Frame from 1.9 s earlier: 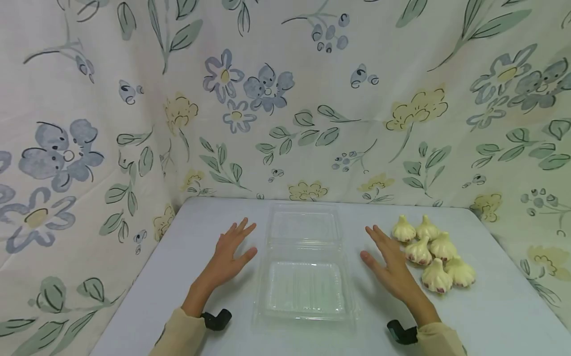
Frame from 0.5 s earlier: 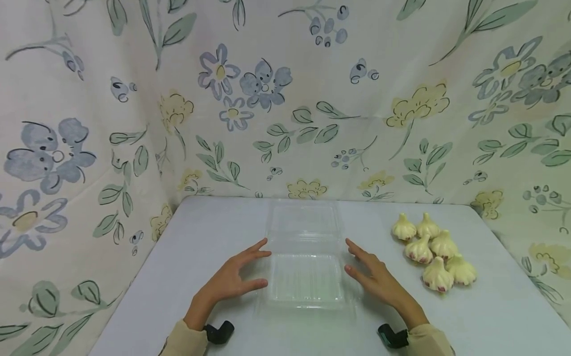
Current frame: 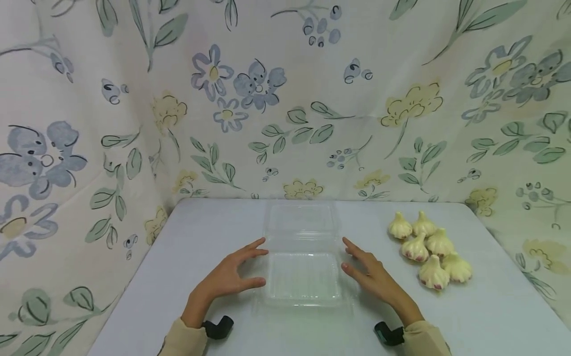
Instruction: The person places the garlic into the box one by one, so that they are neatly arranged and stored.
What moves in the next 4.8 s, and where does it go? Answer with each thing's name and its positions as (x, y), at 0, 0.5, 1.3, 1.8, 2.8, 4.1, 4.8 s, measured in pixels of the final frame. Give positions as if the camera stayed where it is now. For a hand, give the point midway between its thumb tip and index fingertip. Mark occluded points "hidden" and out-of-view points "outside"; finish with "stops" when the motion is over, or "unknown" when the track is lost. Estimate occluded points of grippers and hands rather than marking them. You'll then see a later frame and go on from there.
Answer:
right hand: (344, 253) (344, 253) (355, 248) (386, 244) (431, 259) (430, 271) (427, 274)

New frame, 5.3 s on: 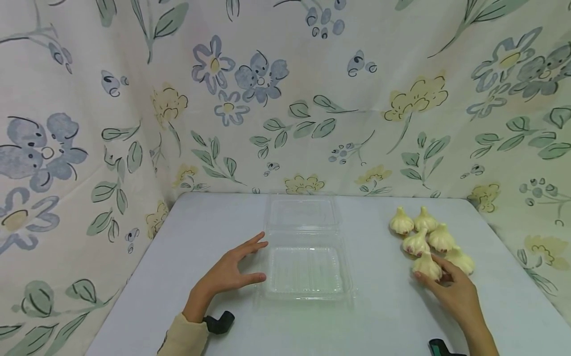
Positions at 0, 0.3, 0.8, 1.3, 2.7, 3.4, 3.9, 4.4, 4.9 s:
garlic bulb: (426, 268) (416, 263) (399, 254) (381, 249) (345, 248) (327, 249) (321, 251) (309, 250) (300, 250)
right hand: (425, 267) (416, 263) (400, 254) (379, 250) (344, 249) (326, 250) (318, 253) (304, 251) (295, 253)

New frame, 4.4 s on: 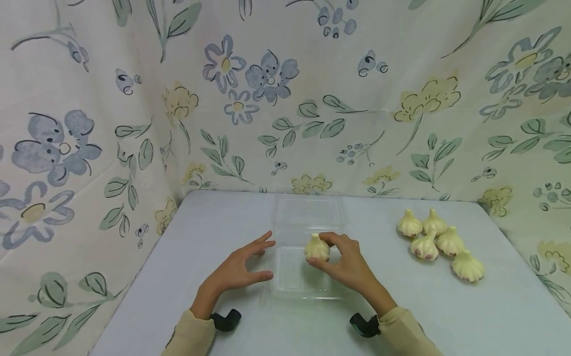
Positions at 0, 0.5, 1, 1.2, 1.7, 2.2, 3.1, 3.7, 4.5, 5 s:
garlic bulb: (317, 250) (307, 250) (302, 251) (297, 251) (292, 251) (289, 253) (287, 255) (286, 257) (287, 251) (287, 251)
right hand: (312, 251) (301, 253) (295, 253) (291, 254) (285, 254) (283, 256) (282, 258) (285, 259) (285, 253) (285, 252)

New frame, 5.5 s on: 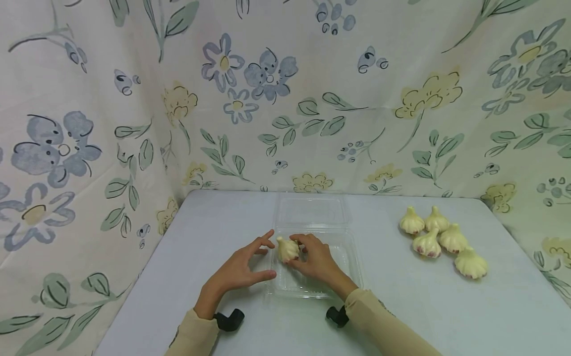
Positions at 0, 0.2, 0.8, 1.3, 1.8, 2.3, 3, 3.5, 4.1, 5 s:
right hand: (287, 253) (288, 252) (293, 249) (316, 245) (321, 251) (321, 251) (321, 251) (324, 250) (342, 243) (402, 240)

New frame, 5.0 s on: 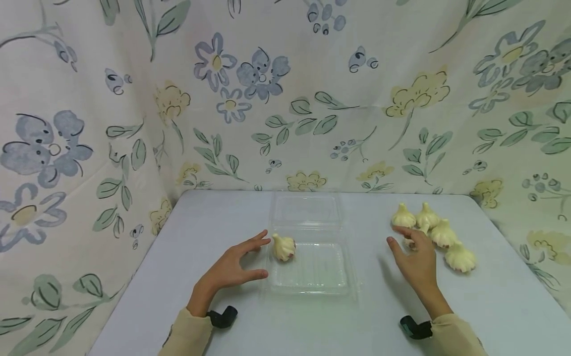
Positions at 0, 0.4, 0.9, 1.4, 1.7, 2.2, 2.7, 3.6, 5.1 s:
garlic bulb: (460, 258) (460, 258) (460, 258) (460, 258) (461, 256) (460, 256) (461, 254) (453, 244) (404, 229)
right hand: (393, 236) (423, 237) (454, 238) (465, 247) (464, 252) (464, 254) (466, 251) (459, 245) (409, 230)

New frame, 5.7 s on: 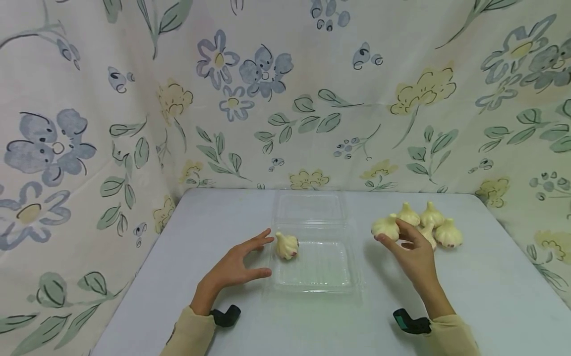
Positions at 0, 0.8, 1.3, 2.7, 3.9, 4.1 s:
garlic bulb: (385, 229) (361, 232) (347, 236) (323, 249) (302, 269) (300, 269)
right hand: (387, 228) (361, 230) (347, 236) (319, 251) (296, 270) (294, 271)

